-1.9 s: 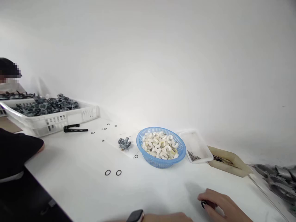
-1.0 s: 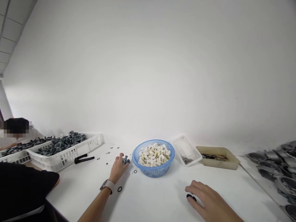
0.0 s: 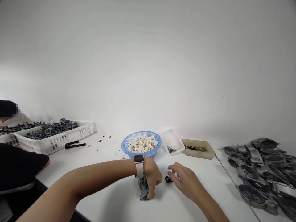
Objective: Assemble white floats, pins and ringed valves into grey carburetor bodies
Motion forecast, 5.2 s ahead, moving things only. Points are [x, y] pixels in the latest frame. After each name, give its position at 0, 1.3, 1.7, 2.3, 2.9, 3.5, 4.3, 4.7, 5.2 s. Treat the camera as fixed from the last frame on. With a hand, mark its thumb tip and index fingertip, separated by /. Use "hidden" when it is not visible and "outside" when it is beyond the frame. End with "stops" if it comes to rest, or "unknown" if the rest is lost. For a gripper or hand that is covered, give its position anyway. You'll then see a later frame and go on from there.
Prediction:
grey carburetor body: [145, 188] [149, 186] [149, 186] [150, 186] [150, 185] [152, 183] [165, 191] [164, 191] [155, 187]
left hand: [148, 200]/[152, 186] [142, 137]/[142, 134] [145, 137]/[144, 134] [146, 179]/[145, 177] [148, 192]/[149, 176] [148, 192]/[150, 176] [155, 187]/[156, 178] [153, 189]/[156, 178] [145, 183]/[149, 176]
right hand: [171, 170]/[169, 173] [171, 172]/[168, 176] [171, 172]/[168, 175] [170, 173]/[167, 177] [170, 173]/[168, 177] [176, 166]/[173, 167] [169, 150]/[171, 147] [167, 146]/[169, 145] [152, 166]/[154, 167]

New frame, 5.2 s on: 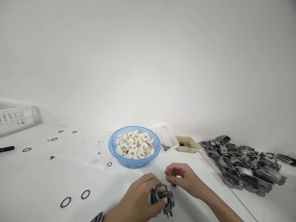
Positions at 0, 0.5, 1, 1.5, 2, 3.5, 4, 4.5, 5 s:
thin metal pin: [166, 177] [167, 184] [169, 186] [169, 186] [168, 187] [171, 186] [170, 187] [171, 190] [170, 190]
left hand: [160, 202]/[164, 190] [163, 201]/[165, 188] [166, 201]/[166, 189] [165, 200]/[166, 190] stops
right hand: [165, 176]/[164, 175] [168, 184]/[168, 182] [171, 186]/[167, 184] [171, 186]/[166, 185] [170, 187]/[164, 184] [171, 181]/[169, 182] [171, 184]/[168, 184] [173, 198]/[166, 184] [172, 198]/[166, 184]

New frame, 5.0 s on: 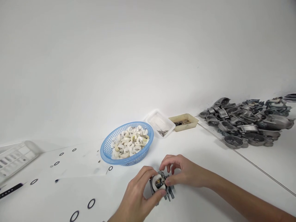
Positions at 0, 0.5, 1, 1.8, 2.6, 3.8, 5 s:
left hand: [161, 187]/[160, 178] [160, 187]/[160, 177] [160, 189]/[160, 179] [161, 186]/[159, 180] [160, 188]/[159, 179] [160, 188]/[159, 172] [159, 194]/[157, 169]
right hand: [165, 186]/[160, 173] [166, 185]/[160, 173] [165, 186]/[161, 175] [164, 184]/[162, 177] [167, 186]/[162, 177] [167, 186]/[163, 179] [165, 185]/[162, 179]

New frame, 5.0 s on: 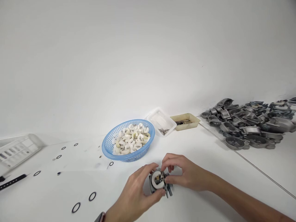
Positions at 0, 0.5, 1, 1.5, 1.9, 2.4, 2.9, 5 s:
grey carburetor body: [160, 183] [160, 182] [160, 181] [160, 181] [160, 180] [160, 186] [163, 190] [161, 185]
left hand: [159, 190]/[158, 166] [161, 187]/[160, 168] [162, 188]/[161, 170] [163, 186]/[163, 171] [161, 189]/[159, 168] [162, 186]/[164, 181] [164, 190]/[163, 187] unknown
right hand: [165, 181]/[162, 176] [165, 179]/[161, 175] [165, 178]/[162, 176] [164, 177]/[162, 176] [166, 176]/[160, 173] [164, 170]/[159, 174] [165, 170]/[162, 172] [164, 190]/[162, 175]

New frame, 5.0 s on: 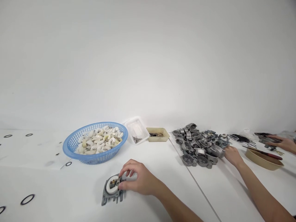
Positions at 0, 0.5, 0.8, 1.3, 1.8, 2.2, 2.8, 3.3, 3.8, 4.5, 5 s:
white plastic float: [112, 184] [112, 186] [112, 185] [114, 185] [114, 186] [115, 187] [116, 187] [117, 187] [116, 186] [116, 187] [117, 190]
white plastic tray of pins: [136, 131] [136, 131] [136, 131] [136, 131] [136, 131] [136, 131] [136, 131] [136, 132] [137, 142] [126, 160] [123, 162]
right hand: [115, 193]/[118, 179] [118, 190]/[120, 179] [118, 191]/[120, 179] [119, 190]/[119, 180] [123, 188]/[122, 178] [124, 185]/[121, 178] [134, 162]/[130, 159] [142, 141]/[140, 143] [145, 151]/[140, 155] [133, 173]/[127, 178] [132, 179]/[124, 185]

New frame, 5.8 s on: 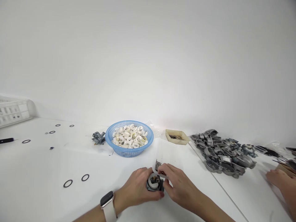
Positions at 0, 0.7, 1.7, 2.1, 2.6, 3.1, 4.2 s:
white plastic tray of pins: [167, 159] [167, 161] [167, 161] [167, 161] [168, 161] [168, 160] [166, 148]
right hand: [170, 180]/[160, 178] [164, 183]/[160, 178] [164, 182]/[159, 178] [165, 181]/[158, 177] [166, 182]/[160, 176] [164, 182]/[157, 175] [171, 160]/[162, 162]

